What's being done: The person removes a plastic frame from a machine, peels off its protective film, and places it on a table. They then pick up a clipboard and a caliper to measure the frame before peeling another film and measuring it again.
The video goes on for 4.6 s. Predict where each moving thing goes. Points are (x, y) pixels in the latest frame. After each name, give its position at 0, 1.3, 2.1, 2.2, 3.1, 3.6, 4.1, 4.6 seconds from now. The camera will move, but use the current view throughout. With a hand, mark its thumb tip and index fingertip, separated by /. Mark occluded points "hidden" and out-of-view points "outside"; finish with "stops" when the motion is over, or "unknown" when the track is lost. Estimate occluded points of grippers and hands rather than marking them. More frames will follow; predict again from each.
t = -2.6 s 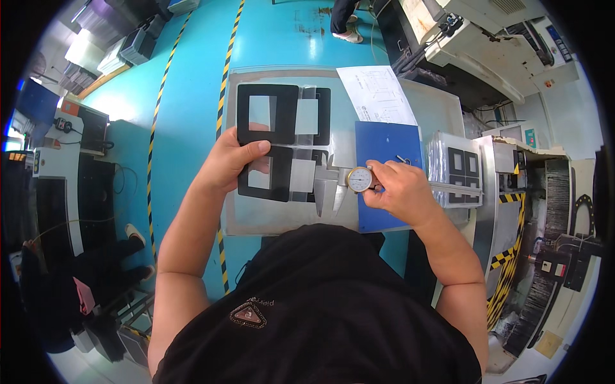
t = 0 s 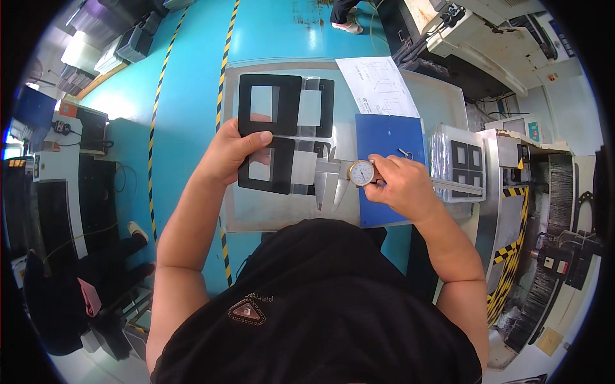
black plastic frame sheet with clear film: hidden (290, 135) (287, 134) (287, 133) (289, 134) (291, 134) (291, 134) (288, 163)
metal dial caliper: (362, 173) (365, 174) (362, 173) (362, 173) (363, 173) (366, 173) (365, 172) (377, 164)
right hand: (375, 179)/(377, 162) (378, 179)/(379, 164) (372, 180)/(381, 169) (372, 181)/(382, 169) (377, 181)/(377, 165) (377, 178)/(382, 170) (378, 177)/(377, 163) (385, 172)/(389, 157)

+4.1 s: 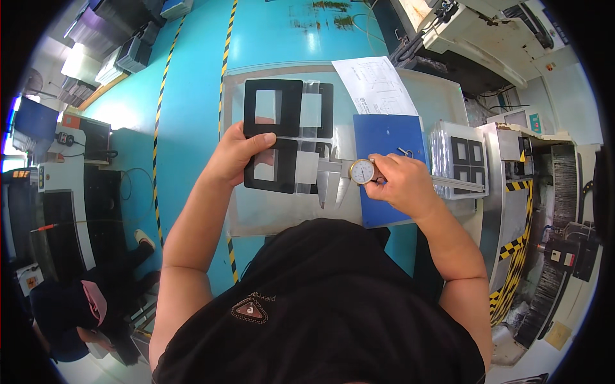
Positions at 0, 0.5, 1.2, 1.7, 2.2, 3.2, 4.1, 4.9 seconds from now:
black plastic frame sheet with clear film: (288, 137) (287, 165) (290, 177) (291, 177) (291, 177) (293, 176) (293, 174) (304, 168)
metal dial caliper: (363, 172) (374, 163) (369, 164) (371, 165) (371, 166) (372, 166) (372, 164) (385, 136)
left hand: (272, 135)/(276, 126) (272, 166)/(277, 157) (275, 180)/(279, 174) (275, 180)/(280, 174) (276, 181)/(279, 174) (277, 178)/(282, 173) (278, 175)/(283, 168) (291, 170)/(296, 161)
right hand: (376, 176)/(375, 162) (383, 171)/(386, 155) (381, 171)/(386, 158) (381, 171)/(385, 157) (381, 172)/(386, 159) (382, 172)/(387, 159) (383, 171)/(388, 160) (378, 156)/(384, 146)

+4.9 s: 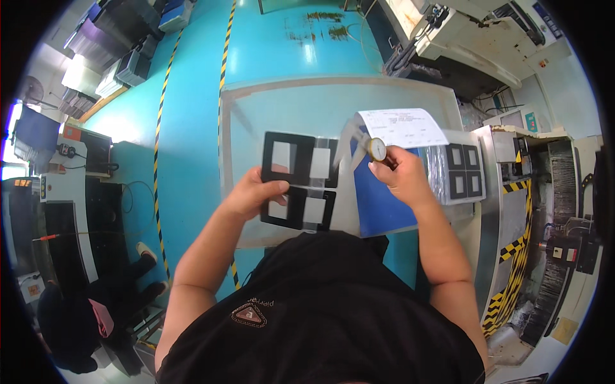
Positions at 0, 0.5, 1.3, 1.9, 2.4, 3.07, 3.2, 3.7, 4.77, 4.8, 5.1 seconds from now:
black plastic frame sheet with clear film: (299, 183) (331, 179) (329, 180) (336, 168) (335, 166) (332, 153) (335, 152) (329, 154) (342, 163) (342, 164) (349, 158)
metal dial caliper: (376, 150) (360, 149) (343, 150) (363, 146) (346, 138) (353, 130) (353, 131) (357, 135) (355, 142) (357, 141) (382, 137)
left hand: (287, 186)/(292, 177) (304, 165)/(308, 167) (327, 159)/(328, 162) (331, 152)/(332, 155) (342, 162)/(337, 157) (341, 176)/(336, 174) (342, 176)/(336, 174) (338, 178)/(334, 178) (348, 182)/(343, 180) (349, 183)/(343, 181) (360, 200)/(349, 191)
right hand: (369, 170)/(375, 160) (357, 162)/(367, 159) (333, 168)/(341, 165) (350, 154)/(351, 152) (346, 155)/(353, 148) (346, 146)/(358, 145) (347, 146)/(358, 145) (349, 146)/(355, 147) (351, 150)/(361, 147) (352, 149)/(362, 146) (368, 140)/(375, 143)

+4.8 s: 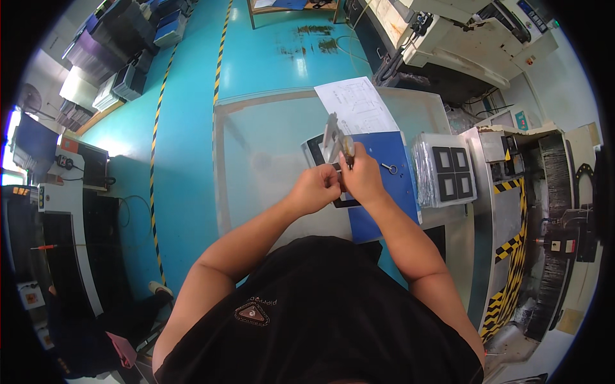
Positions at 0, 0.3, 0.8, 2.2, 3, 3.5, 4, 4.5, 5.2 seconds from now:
black plastic frame sheet with clear film: (332, 169) (338, 163) (332, 158) (343, 164) (348, 157) (351, 160) (355, 164) (366, 158) (348, 163)
metal dial caliper: (345, 147) (369, 142) (369, 140) (370, 141) (395, 132) (397, 131) (411, 146) (423, 181) (404, 133)
left hand: (339, 187)/(334, 185) (350, 203)/(339, 194) (355, 195)/(349, 193) (333, 148)/(331, 151) (350, 177)/(333, 163) (343, 176)/(332, 177) (349, 183)/(340, 181) (359, 200)/(345, 182) (351, 191)/(303, 118)
right hand: (340, 155)/(350, 152) (356, 145)/(362, 147) (358, 143)/(365, 145) (357, 146)/(363, 144) (370, 137)/(375, 138) (372, 136)/(375, 135) (379, 146)/(382, 140) (384, 161)/(394, 148) (374, 139)/(372, 139)

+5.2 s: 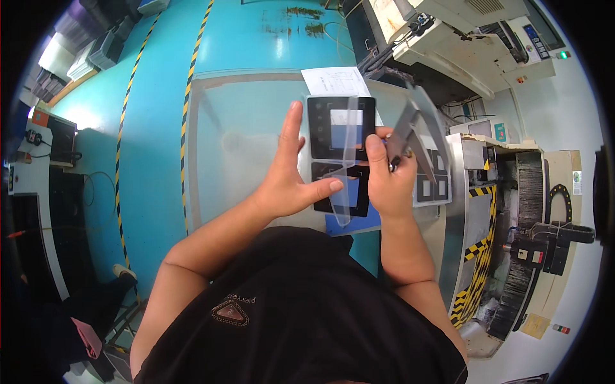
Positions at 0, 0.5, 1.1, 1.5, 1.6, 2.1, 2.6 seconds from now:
black plastic frame sheet with clear film: (342, 160) (326, 177) (281, 189) (276, 202) stops
metal dial caliper: (406, 136) (380, 144) (368, 172) (352, 188) (350, 188) stops
left hand: (342, 191)/(296, 104) (318, 138)/(304, 134) (283, 151)/(270, 146) (282, 169)/(269, 161) stops
right hand: (373, 138)/(370, 137) (351, 153)/(351, 147) (358, 201)/(370, 180) (360, 201)/(365, 180) (359, 200)/(364, 179) (357, 196)/(362, 183) (357, 196)/(365, 186)

